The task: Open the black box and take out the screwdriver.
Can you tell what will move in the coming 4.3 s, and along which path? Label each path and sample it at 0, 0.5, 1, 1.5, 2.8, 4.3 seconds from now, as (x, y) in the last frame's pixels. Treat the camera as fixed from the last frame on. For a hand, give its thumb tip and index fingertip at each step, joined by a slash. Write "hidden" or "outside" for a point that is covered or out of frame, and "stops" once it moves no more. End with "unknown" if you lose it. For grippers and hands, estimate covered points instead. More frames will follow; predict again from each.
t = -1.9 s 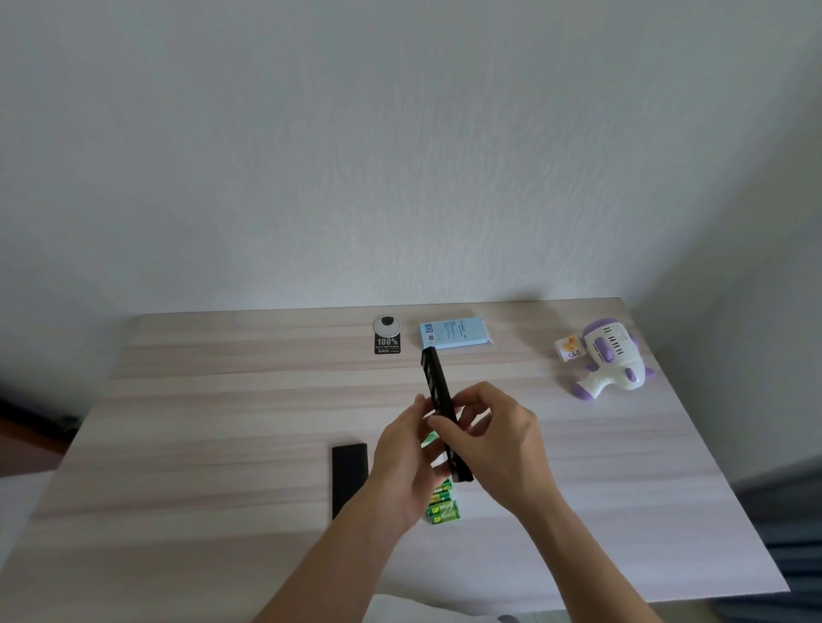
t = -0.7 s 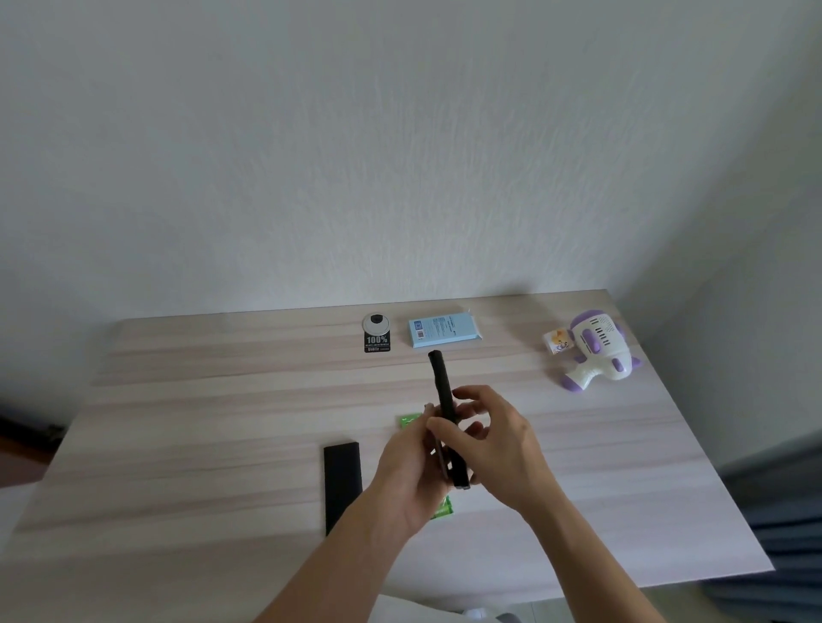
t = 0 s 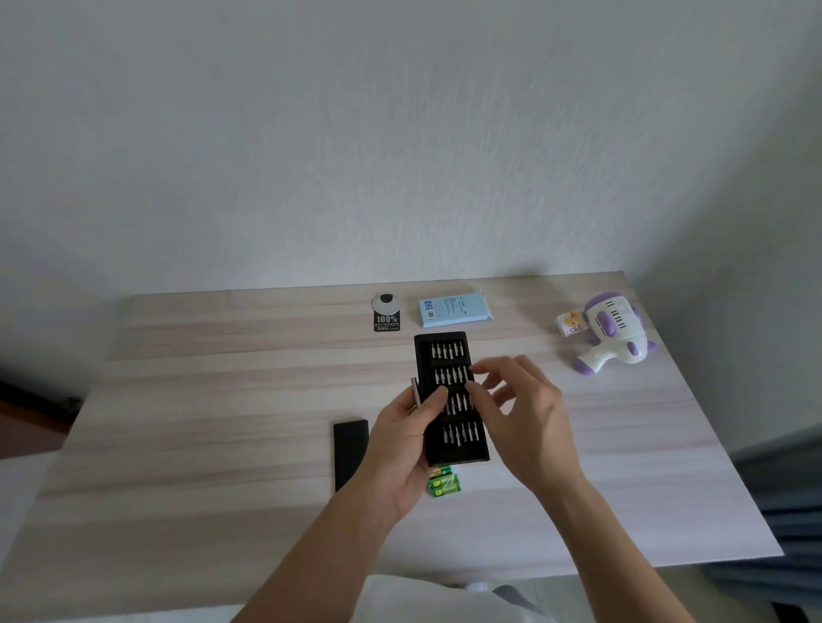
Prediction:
black screwdriver bit tray: (452, 397) (450, 402) (448, 409) (445, 417) (440, 421) (280, 463)
silver screwdriver: (416, 394) (415, 396) (415, 401) (415, 407) (408, 410) (263, 470)
left hand: (445, 396)/(454, 385) (444, 399)/(453, 387) (446, 405)/(453, 395) (447, 411)/(452, 401) (439, 415)/(450, 406) (269, 473)/(266, 483)
right hand: (472, 386)/(473, 375) (462, 383)/(453, 378) (456, 390)/(453, 393) (454, 399)/(463, 408) (455, 373)/(458, 382) (306, 459)/(308, 461)

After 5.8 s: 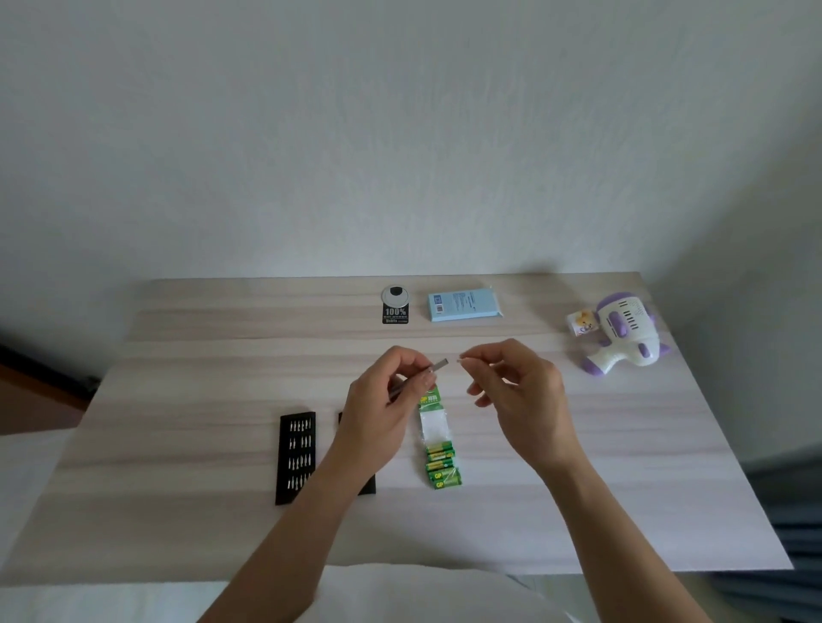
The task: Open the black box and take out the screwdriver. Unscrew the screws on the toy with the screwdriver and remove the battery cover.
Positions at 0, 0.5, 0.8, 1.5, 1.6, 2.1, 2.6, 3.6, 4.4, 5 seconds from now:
silver screwdriver: (419, 376) (417, 382) (410, 388) (404, 389) (403, 389) (393, 396) (392, 406) (705, 420) (680, 349) (662, 387)
small metal screwdriver bit: (459, 360) (450, 366) (445, 373) (442, 374) (438, 378) hidden hidden hidden hidden hidden
white and purple toy gun: (628, 331) (628, 331) (628, 331) (628, 331) (628, 331) (628, 331) (628, 331) (628, 331) (625, 331) (575, 371)
left hand: (429, 376)/(431, 376) (426, 382)/(428, 381) (422, 388)/(424, 388) (415, 391)/(419, 390) (416, 391)/(420, 388) (405, 396)/(405, 395) (389, 387)/(389, 390) (611, 374)/(600, 366) (626, 313)/(629, 321) (564, 360)/(575, 371)
right hand: (468, 365)/(465, 365) (463, 368)/(457, 366) (456, 374)/(449, 373) (450, 374)/(450, 379) (447, 377)/(446, 382) (428, 387)/(422, 391) (417, 414)/(401, 428) (716, 408)/(702, 413) (685, 331)/(681, 341) (666, 358)/(649, 376)

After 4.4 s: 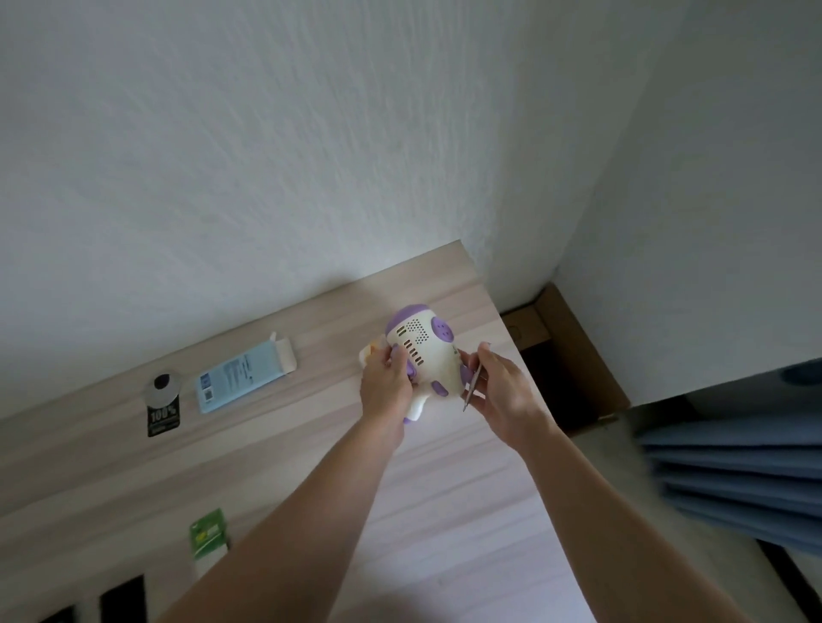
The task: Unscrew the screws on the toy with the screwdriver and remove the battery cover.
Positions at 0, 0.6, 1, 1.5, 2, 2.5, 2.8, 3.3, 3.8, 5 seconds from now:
silver screwdriver: (474, 382) (406, 504) outside outside outside outside outside outside outside outside
white and purple toy gun: (425, 356) (347, 459) (302, 571) (306, 597) (291, 605) outside outside outside outside outside
left hand: (402, 348)/(411, 354) (306, 471)/(330, 475) (251, 589)/(277, 587) (257, 613)/(275, 612) (232, 615)/(249, 591) outside/(244, 593) outside/(253, 597) outside/(255, 598) outside/(252, 597) outside/(246, 603)
right hand: (481, 346)/(468, 373) (409, 451)/(389, 490) (345, 597)/(323, 622) outside outside outside outside outside outside outside

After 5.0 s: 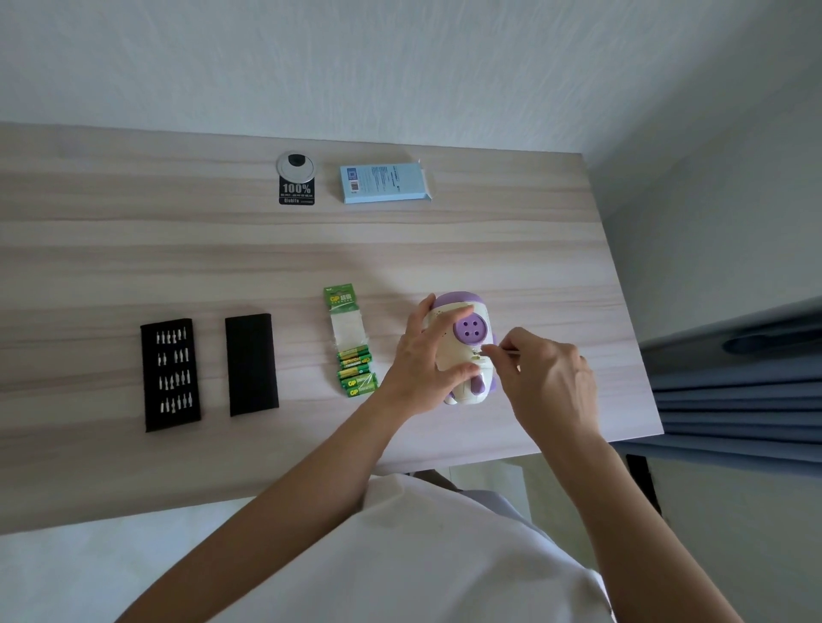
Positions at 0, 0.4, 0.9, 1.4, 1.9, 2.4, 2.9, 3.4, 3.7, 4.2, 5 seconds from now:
right hand: (493, 346)/(514, 365) (493, 343)/(515, 362) (496, 339)/(515, 356) (492, 344)/(513, 355) (497, 343)/(512, 355) (498, 349)/(506, 351) (496, 350)/(504, 352) (499, 351)/(510, 352) (503, 355)/(514, 366) (508, 353)/(507, 361) (505, 351)/(510, 360)

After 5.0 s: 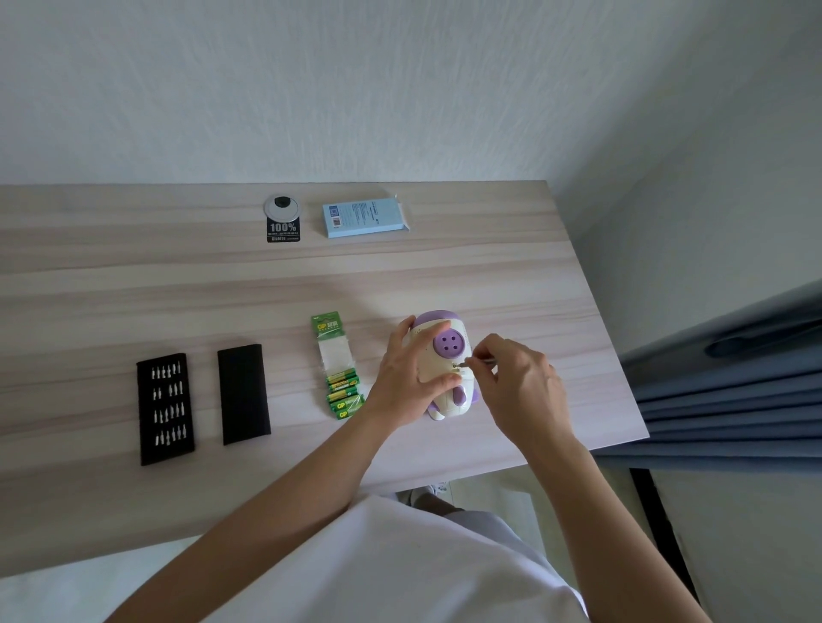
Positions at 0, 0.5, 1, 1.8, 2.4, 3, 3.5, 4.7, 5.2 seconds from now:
silver screwdriver: (484, 364) (483, 364) (483, 364) (490, 356) (490, 354) (494, 352) stops
right hand: (477, 360)/(483, 368) (476, 365)/(477, 366) (476, 362)/(477, 365) (482, 351)/(490, 363) (490, 352)/(488, 358) (483, 349)/(485, 350) (482, 348)/(484, 345) (484, 351)/(485, 349) (482, 345)/(493, 352)

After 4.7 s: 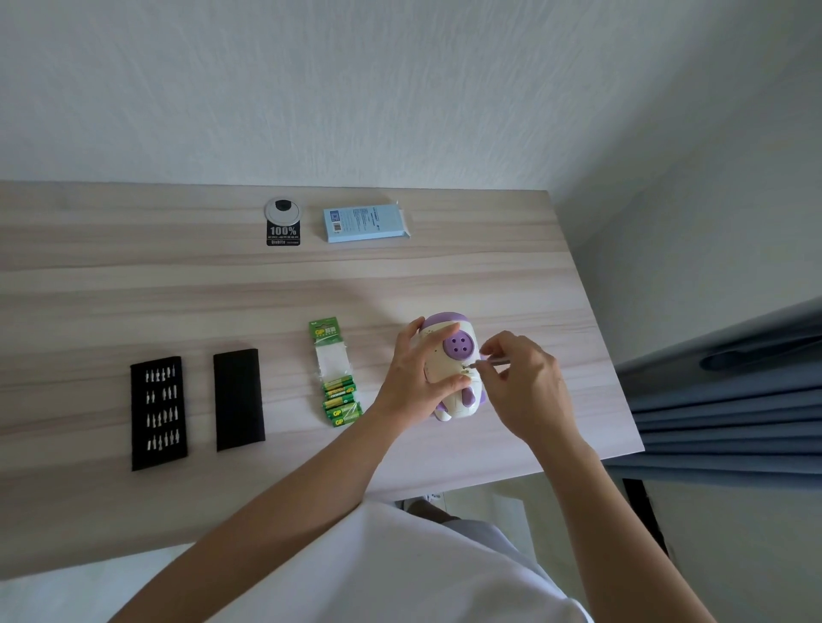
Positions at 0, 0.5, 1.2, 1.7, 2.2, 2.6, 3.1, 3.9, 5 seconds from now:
silver screwdriver: (496, 362) (498, 362) (502, 360) (504, 361) (511, 360) (515, 357) (505, 329) (491, 329) (492, 330)
white and purple toy gun: (452, 365) (453, 364) (458, 361) (458, 361) (459, 360) (459, 360) (467, 357) stops
left hand: (466, 381)/(457, 328) (467, 381)/(456, 328) (474, 378)/(464, 325) (473, 380)/(463, 326) (471, 378)/(461, 326) (477, 377)/(459, 326) (469, 382)/(451, 348) (465, 368)/(460, 364) (460, 367)/(461, 367)
right hand: (483, 363)/(484, 361) (482, 357)/(492, 365) (487, 358)/(492, 359) (491, 355)/(495, 368) (499, 352)/(503, 365) (510, 356)/(507, 353) (510, 333)/(497, 335) (498, 331)/(483, 333) (500, 333)/(486, 335)

